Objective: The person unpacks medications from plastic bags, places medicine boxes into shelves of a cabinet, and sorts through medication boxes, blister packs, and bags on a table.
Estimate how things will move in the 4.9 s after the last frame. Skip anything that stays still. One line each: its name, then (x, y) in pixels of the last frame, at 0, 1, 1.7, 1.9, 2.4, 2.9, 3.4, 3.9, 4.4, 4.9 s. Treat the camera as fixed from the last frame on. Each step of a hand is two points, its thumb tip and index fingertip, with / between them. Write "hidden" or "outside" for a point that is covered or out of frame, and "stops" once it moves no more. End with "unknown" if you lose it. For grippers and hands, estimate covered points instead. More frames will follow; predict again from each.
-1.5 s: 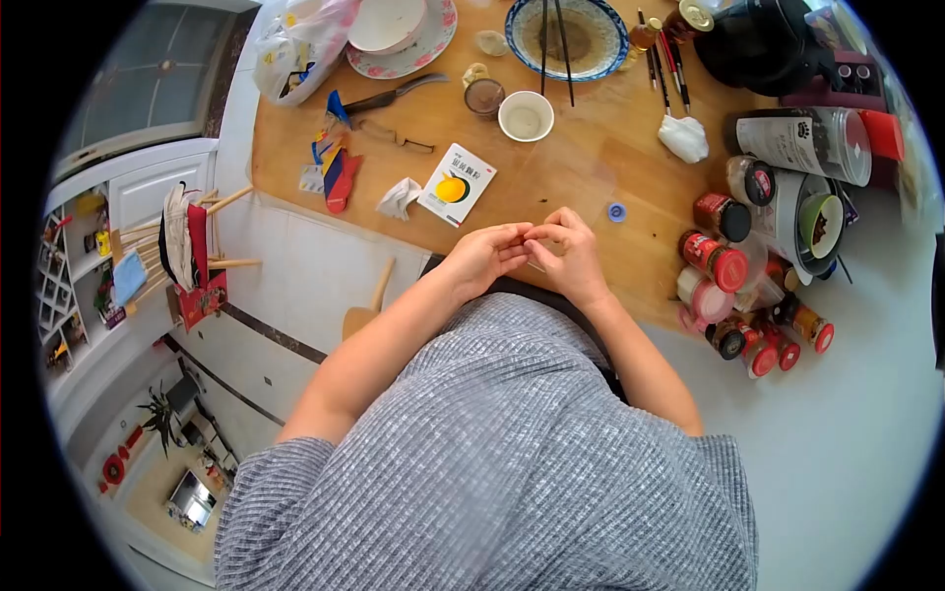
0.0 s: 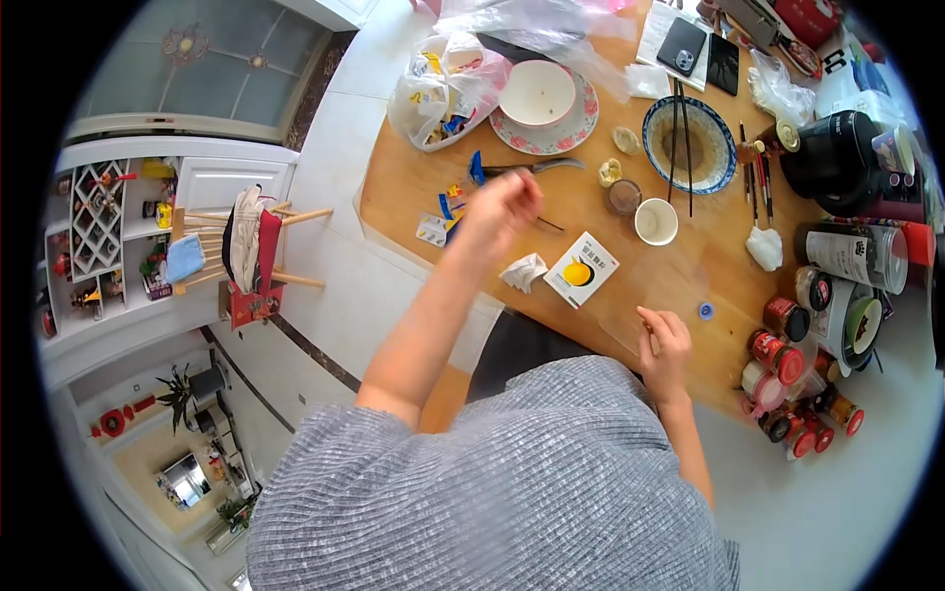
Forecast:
white medicine box with yellow circle: (582, 270) (582, 270) (582, 270) (582, 270) (576, 271) (564, 289) (573, 298) (540, 297) (470, 324) (385, 226)
crumpled white tissue: (523, 272) (523, 272) (523, 272) (523, 272) (530, 270) (526, 264) (509, 255) stops
left hand: (514, 177)/(528, 177) (433, 31)/(433, 40) (436, 31)/(412, 13) (488, 101)/(462, 56) (527, 296)/(521, 251) (512, 275)/(518, 255) (550, 301)/(550, 280) (516, 302)/(515, 294) (448, 336)/(454, 326) (372, 237)/(380, 241)
right hand: (647, 328)/(644, 313) (645, 343)/(644, 331) (645, 350)/(645, 345) (633, 343)/(634, 343) (587, 295)/(568, 253) (580, 308)/(571, 261) (574, 323)/(589, 270) (598, 334)/(604, 285) (551, 330)/(548, 312) (467, 200)/(456, 168)

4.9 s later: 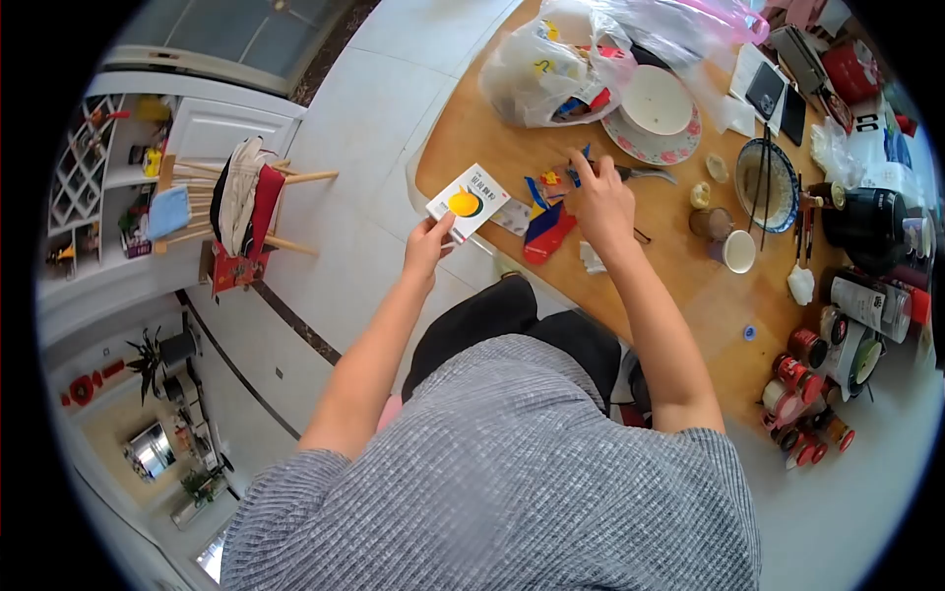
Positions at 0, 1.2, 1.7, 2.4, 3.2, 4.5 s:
white medicine box with yellow circle: (468, 202) (469, 179) stops
blue and clear snack wrapper: (561, 177) (581, 42) (531, 39) (509, 55) (520, 54) (520, 54)
left hand: (450, 214)/(451, 219) (469, 59)/(480, 57) (478, 48)/(493, 45) (496, 51)/(508, 50) (482, 111)/(496, 40) (516, 230)/(517, 214)
right hand: (584, 195)/(582, 158) (610, 38)/(623, 11) (549, 47)/(554, 43) (527, 53)/(525, 48) (600, 117)/(596, 100) (534, 252)/(543, 255)

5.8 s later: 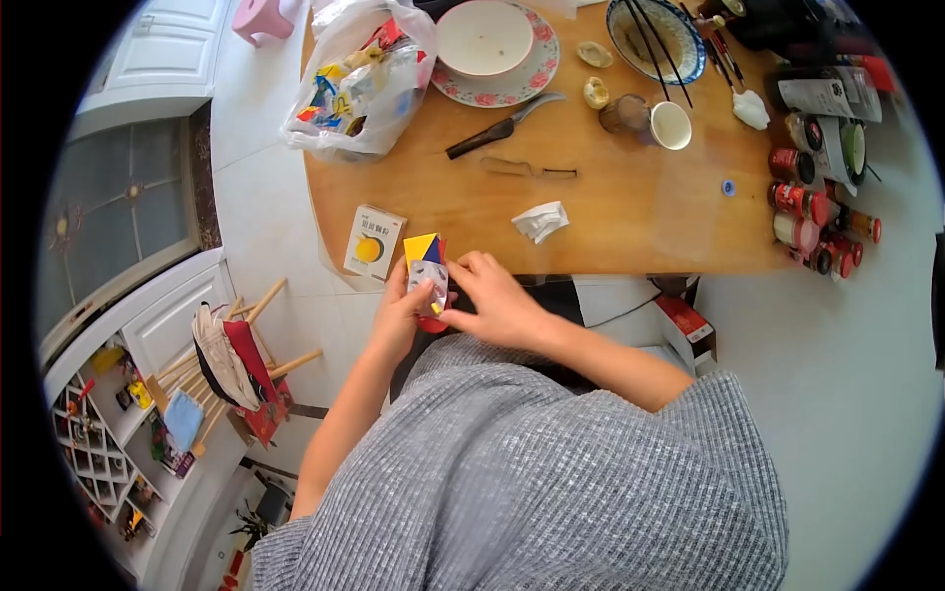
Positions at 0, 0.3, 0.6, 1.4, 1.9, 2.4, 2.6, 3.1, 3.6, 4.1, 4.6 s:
red, blue and yellow medicine packet: (427, 270) (403, 292) (384, 282) (373, 301) (393, 284) (391, 276) (381, 286) (374, 314) (336, 281) (358, 242) (366, 228)
silver blister pack: (428, 287) (405, 305) (388, 298) (376, 314) (401, 295) (398, 293) (386, 303) (377, 332) (336, 299) (351, 265) (363, 246)
crumpled white tissue: (540, 222) (530, 224) (579, 207) (615, 196) stops
black-handled knife: (505, 127) (505, 127) (505, 127) (505, 123) (515, 123) (503, 143) (496, 146) (477, 182) (459, 315) (529, 273) (503, 278)
thin-framed eyeglasses: (529, 168) (529, 168) (529, 168) (515, 162) (525, 155) (527, 157) (522, 153) (506, 182) (491, 258) (526, 261) (502, 263)
left hand: (431, 279)/(427, 251) (404, 296)/(405, 276) (386, 292)/(388, 272) (372, 306)/(370, 290) (398, 289)/(396, 272) (400, 292)/(399, 265) (388, 301)/(386, 276) (377, 329)/(378, 305) (335, 300)/(328, 273) (347, 271)/(335, 248) (366, 245)/(333, 228)
right hand: (453, 313)/(450, 262) (549, 234)/(539, 210) (595, 217)/(587, 193) (508, 172)/(498, 159) (484, 158)/(478, 140) (481, 182)/(482, 175) (481, 179)/(485, 177) (472, 223)/(477, 219) (458, 310)/(453, 308) (540, 266)/(543, 269) (516, 262)/(517, 269)

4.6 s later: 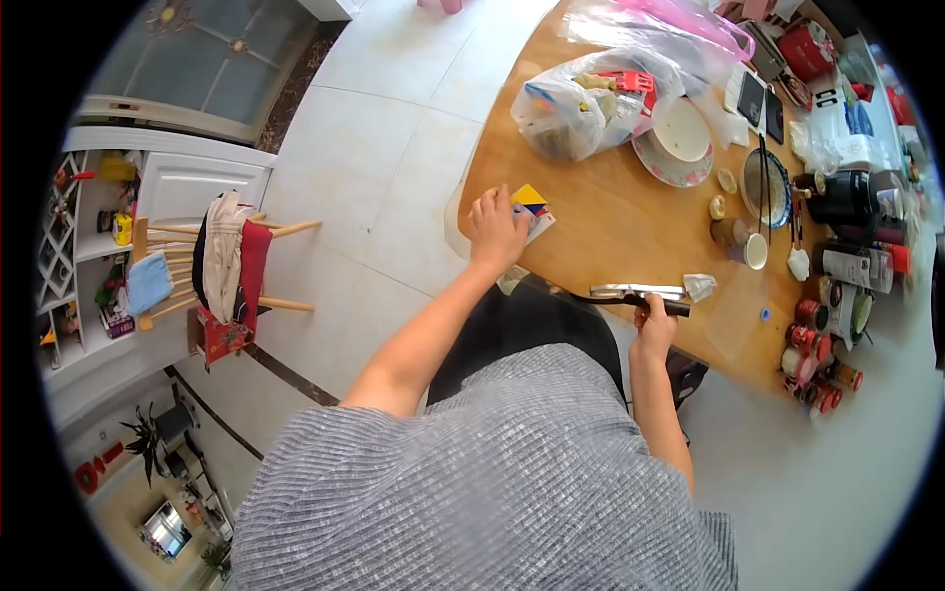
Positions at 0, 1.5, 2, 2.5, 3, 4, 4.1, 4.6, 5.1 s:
white medicine box with yellow circle: (539, 225) (497, 285) (506, 295) (452, 270) (280, 240) (236, 78) (243, 67) outside outside
red, blue and yellow medicine packet: (527, 205) (476, 280) (482, 295) (423, 265) (250, 240) (225, 69) (231, 58) outside outside
silver blister pack: (523, 217) (479, 296) (481, 311) (421, 283) (254, 254) (224, 77) (230, 66) outside outside
black-handled knife: (631, 301) (585, 190) (583, 196) (592, 200) (592, 200) hidden hidden hidden hidden
thin-framed eyeglasses: (636, 290) (592, 174) (595, 180) (596, 179) (596, 179) hidden hidden hidden hidden
left hand: (529, 218)/(505, 186) (507, 313)/(449, 284) (514, 328)/(451, 293) (454, 303)/(395, 251) (267, 274)/(230, 243) (215, 86)/(215, 73) (221, 74)/(219, 63) outside outside
right hand: (650, 293)/(649, 298) (603, 169)/(607, 174) (604, 177)/(604, 184) (522, 249)/(512, 245) (246, 273)/(266, 246) (217, 78)/(235, 74) (222, 67)/(241, 60) outside outside

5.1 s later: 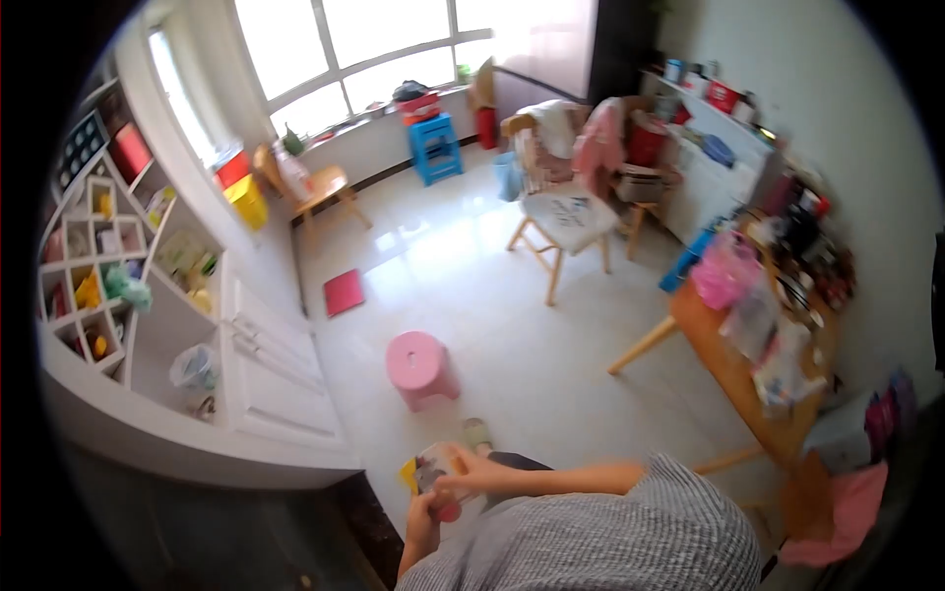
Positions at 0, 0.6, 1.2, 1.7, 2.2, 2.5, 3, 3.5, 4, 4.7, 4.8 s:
white medicine box with yellow circle: (440, 467) (297, 363) (189, 355) (191, 357) (193, 358) (185, 361) stops
red, blue and yellow medicine packet: (425, 482) (288, 377) (184, 354) (194, 357) (188, 349) stops
silver blister pack: (433, 476) (270, 358) hidden hidden hidden hidden hidden hidden hidden hidden hidden
small plastic bag of medicine boxes with green logo: (193, 368) (193, 368) (193, 368) (193, 368) (193, 368) (193, 368) (198, 366) (181, 362) (181, 375) (247, 298) (267, 280)
left hand: (431, 493)/(440, 488) (271, 363)/(275, 363) (169, 350)/(175, 360) (166, 346)/(171, 354) (160, 334)/(162, 341) (174, 358)/(161, 375) (181, 377)/(186, 392) (161, 384)/(166, 382) (162, 400)/(170, 396) (218, 280)/(227, 296) (254, 258)/(258, 278)
right hand: (439, 478)/(446, 444) (378, 296)/(384, 292) (397, 299)/(411, 303) (361, 306)/(376, 310) (357, 313)/(369, 316) (354, 308)/(363, 311) (362, 309)/(369, 313) (359, 321)/(367, 324) (356, 322)/(364, 326) (272, 274)/(268, 264) (268, 265)/(262, 251)

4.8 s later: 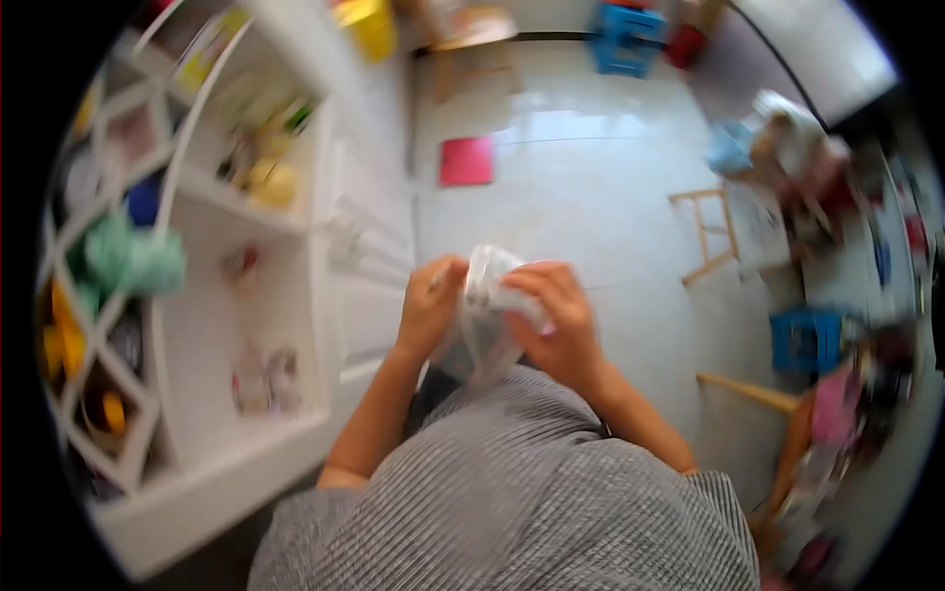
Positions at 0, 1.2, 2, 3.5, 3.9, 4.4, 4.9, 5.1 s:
small plastic bag of medicine boxes with green logo: (487, 310) (740, 425) (721, 515) (824, 446) stops
left hand: (463, 259)/(458, 289) (744, 452)/(756, 442) (711, 539)/(703, 543) (828, 454)/(827, 449) (835, 440)/(828, 440) (834, 433)/(828, 443) (832, 462)/(839, 448) (832, 463)/(839, 448)
right hand: (517, 312)/(511, 284) (746, 447)/(758, 449) (717, 535)/(723, 535) (835, 451)/(834, 450) (832, 452)/(828, 450) (831, 456)/(833, 457) (818, 452)/(820, 446) (820, 458)/(824, 451)

